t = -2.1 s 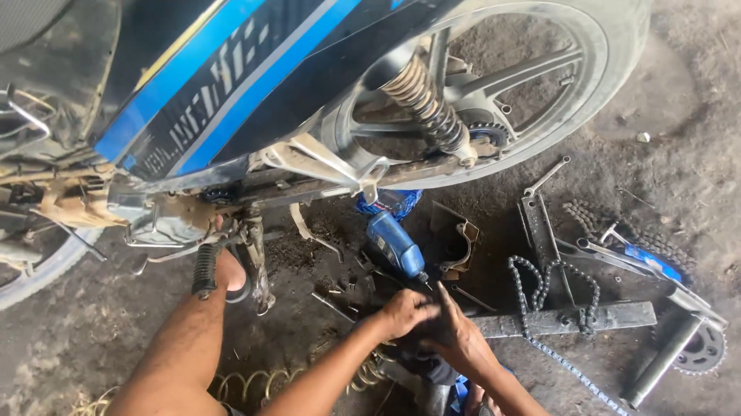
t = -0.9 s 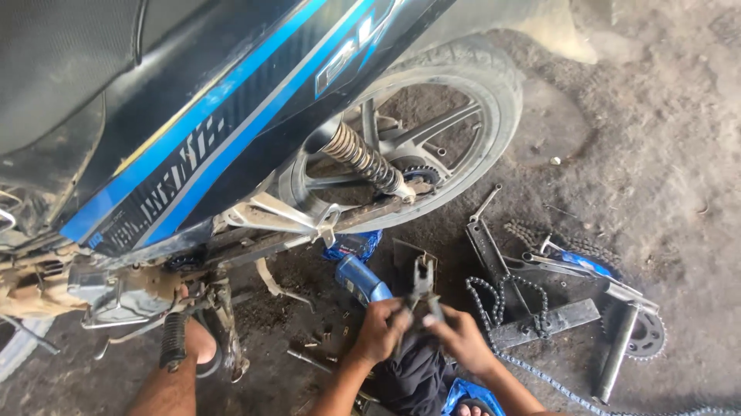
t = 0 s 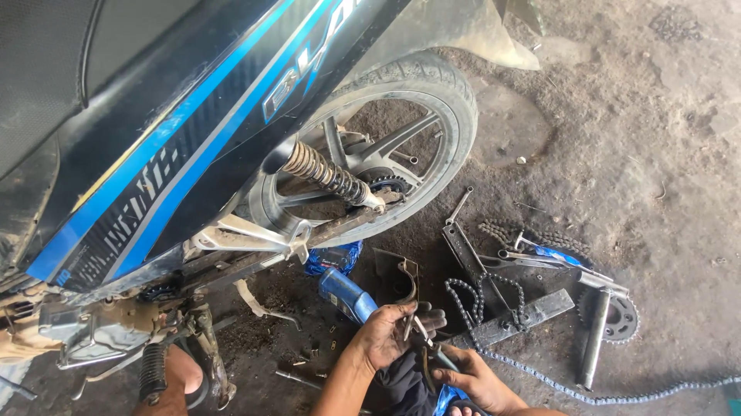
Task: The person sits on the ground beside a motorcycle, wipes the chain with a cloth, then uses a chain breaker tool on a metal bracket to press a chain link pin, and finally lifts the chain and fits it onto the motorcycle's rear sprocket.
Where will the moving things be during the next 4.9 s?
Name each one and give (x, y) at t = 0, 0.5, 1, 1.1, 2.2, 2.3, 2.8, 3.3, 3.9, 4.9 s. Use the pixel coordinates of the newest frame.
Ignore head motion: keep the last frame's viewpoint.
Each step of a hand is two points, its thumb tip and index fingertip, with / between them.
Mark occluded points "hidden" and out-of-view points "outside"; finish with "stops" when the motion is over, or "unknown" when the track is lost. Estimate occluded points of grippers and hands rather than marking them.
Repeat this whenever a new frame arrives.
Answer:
metal plier-style chain breaker tool: (424, 349) (428, 347) (434, 334) (433, 335) (417, 315) (401, 309) (426, 295) (462, 299) (477, 329) (441, 276)
long shiny drive chain: (484, 351) (484, 351) (484, 351) (484, 351) (484, 351) (484, 351) (493, 352) (489, 348) (501, 343) (487, 346)
left hand: (410, 303)/(425, 306) (416, 307)/(430, 310) (409, 295)/(432, 299) (417, 304)/(431, 302) (438, 337)/(450, 330) (423, 321)/(433, 321) (438, 318)/(430, 318) (469, 314)/(456, 314) (467, 349)/(467, 332) (461, 295)/(451, 295)
right hand: (434, 375)/(424, 364) (437, 364)/(435, 371) (444, 354)/(429, 352) (442, 358)/(430, 359) (457, 334)/(428, 333) (443, 342)/(447, 345) (516, 322)/(521, 337) (514, 326)/(521, 329) (493, 329)/(494, 322) (519, 315)/(509, 321)

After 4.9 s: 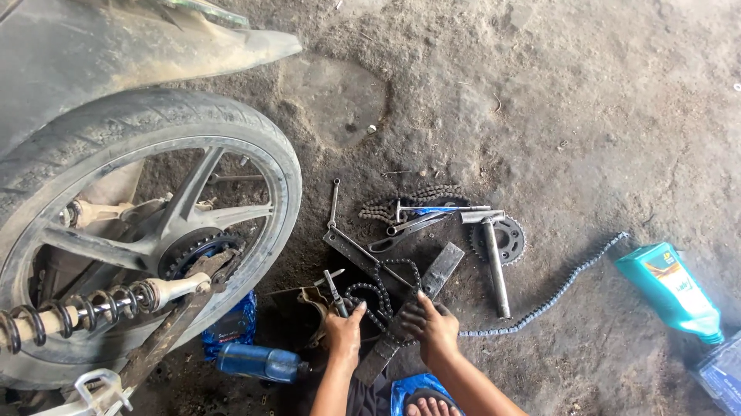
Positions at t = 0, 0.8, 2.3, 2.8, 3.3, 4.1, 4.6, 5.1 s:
metal plier-style chain breaker tool: (337, 296) (376, 331) (383, 287) (404, 306) (408, 305) stops
long shiny drive chain: (415, 333) (419, 343) (397, 371) (400, 397) stops
left hand: (364, 304)/(356, 309) (377, 351)/(364, 337) (388, 296)/(366, 293) (403, 322)/(387, 316) stops
right hand: (422, 296)/(418, 303) (438, 302)/(436, 297) (433, 301)/(432, 314) (433, 301)/(430, 313) (433, 301)/(430, 313) (442, 294)/(444, 300) (484, 268)/(507, 261) (485, 282)/(494, 279)

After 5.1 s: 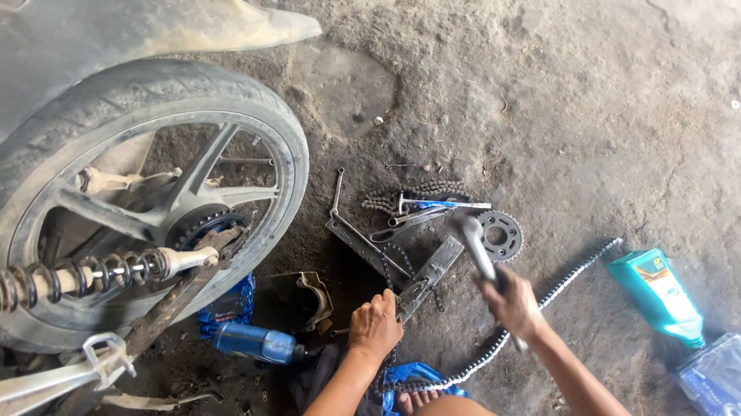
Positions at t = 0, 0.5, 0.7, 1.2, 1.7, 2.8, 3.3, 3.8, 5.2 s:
metal plier-style chain breaker tool: (411, 297) (408, 299) (411, 296) (414, 299) (385, 281) (406, 292) stops
steel T-shaped hammer: (486, 268) (451, 305) (503, 295) (496, 284) (482, 259) (480, 278) stops
left hand: (397, 316)/(387, 305) (390, 307)/(388, 303) (394, 312)/(388, 303) (399, 314)/(389, 302) (397, 296)/(385, 296) (395, 307)/(386, 302) (399, 315)/(388, 305) stops
right hand: (485, 278)/(493, 276) (468, 334)/(478, 331) (478, 321)/(475, 306) (484, 312)/(488, 309) (465, 276)/(484, 266) (429, 294)/(422, 302) stops

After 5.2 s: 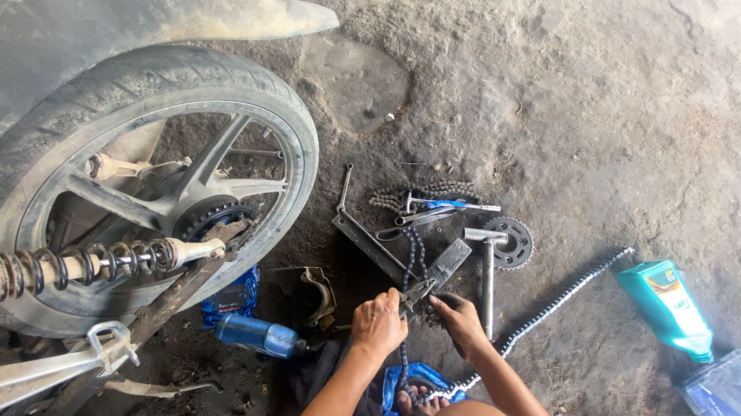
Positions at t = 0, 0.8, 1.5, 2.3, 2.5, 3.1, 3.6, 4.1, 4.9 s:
metal plier-style chain breaker tool: (415, 295) (417, 295) (420, 298) (421, 291) (394, 308) (380, 335) hidden hidden hidden
long shiny drive chain: (405, 381) (409, 384) (409, 384) (409, 384) (409, 384) (444, 369) (443, 366) (423, 373) (429, 349)
steel T-shaped hammer: (487, 281) (488, 274) (489, 313) (461, 308) (492, 309) (506, 307) stops
left hand: (404, 315)/(391, 301) (400, 313)/(390, 303) (396, 304)/(394, 302) (400, 304)/(401, 299) (398, 326)/(395, 315) (380, 356)/(365, 351) (432, 370)/(417, 341) (418, 293)/(390, 252) (427, 296)/(430, 302)
right hand: (432, 298)/(427, 300) (466, 284)/(469, 286) (486, 324)/(495, 329) (462, 338)/(477, 343) (484, 329)/(490, 335) (454, 292)/(451, 311) (453, 291)/(451, 301) (409, 279)/(400, 255) (442, 293)/(427, 275)

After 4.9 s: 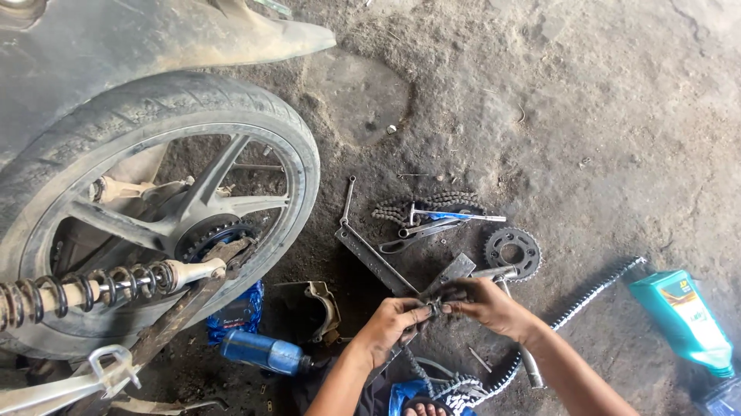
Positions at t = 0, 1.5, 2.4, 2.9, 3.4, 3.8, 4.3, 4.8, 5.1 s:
long shiny drive chain: (426, 376) outside outside (106, 313) (31, 348) (108, 356) (96, 327) (61, 274) (85, 282)
left hand: (430, 312)/(432, 318) outside outside (58, 415)/(85, 397) outside/(71, 291) (77, 308)/(89, 267) (119, 292)/(137, 276) (52, 341)/(108, 314) (91, 365)/(87, 354)
right hand: (445, 309)/(429, 290) (481, 374)/(484, 356) (121, 347)/(136, 271) outside/(43, 116) (34, 265)/(13, 225) (92, 228)/(86, 213) (240, 191)/(236, 166) (161, 43)/(130, 0) (113, 196)/(77, 156)

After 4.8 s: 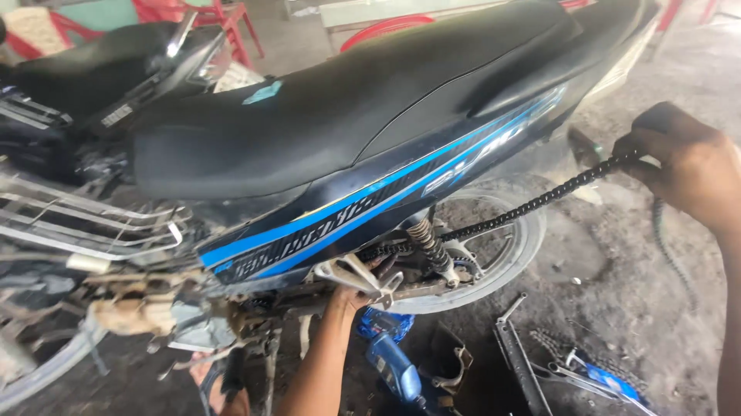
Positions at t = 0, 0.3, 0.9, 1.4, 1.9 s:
long shiny drive chain: (498, 220) (474, 229) (414, 249) (308, 289) (305, 293)
left hand: (359, 250)/(382, 257) (346, 277)/(344, 270) (214, 301)/(212, 293) (175, 305)/(178, 292) (177, 301)/(178, 287)
right hand: (618, 170)/(621, 155) (540, 205)/(537, 185) (470, 219)/(460, 209) (450, 260)/(454, 243) (466, 308)/(461, 295)

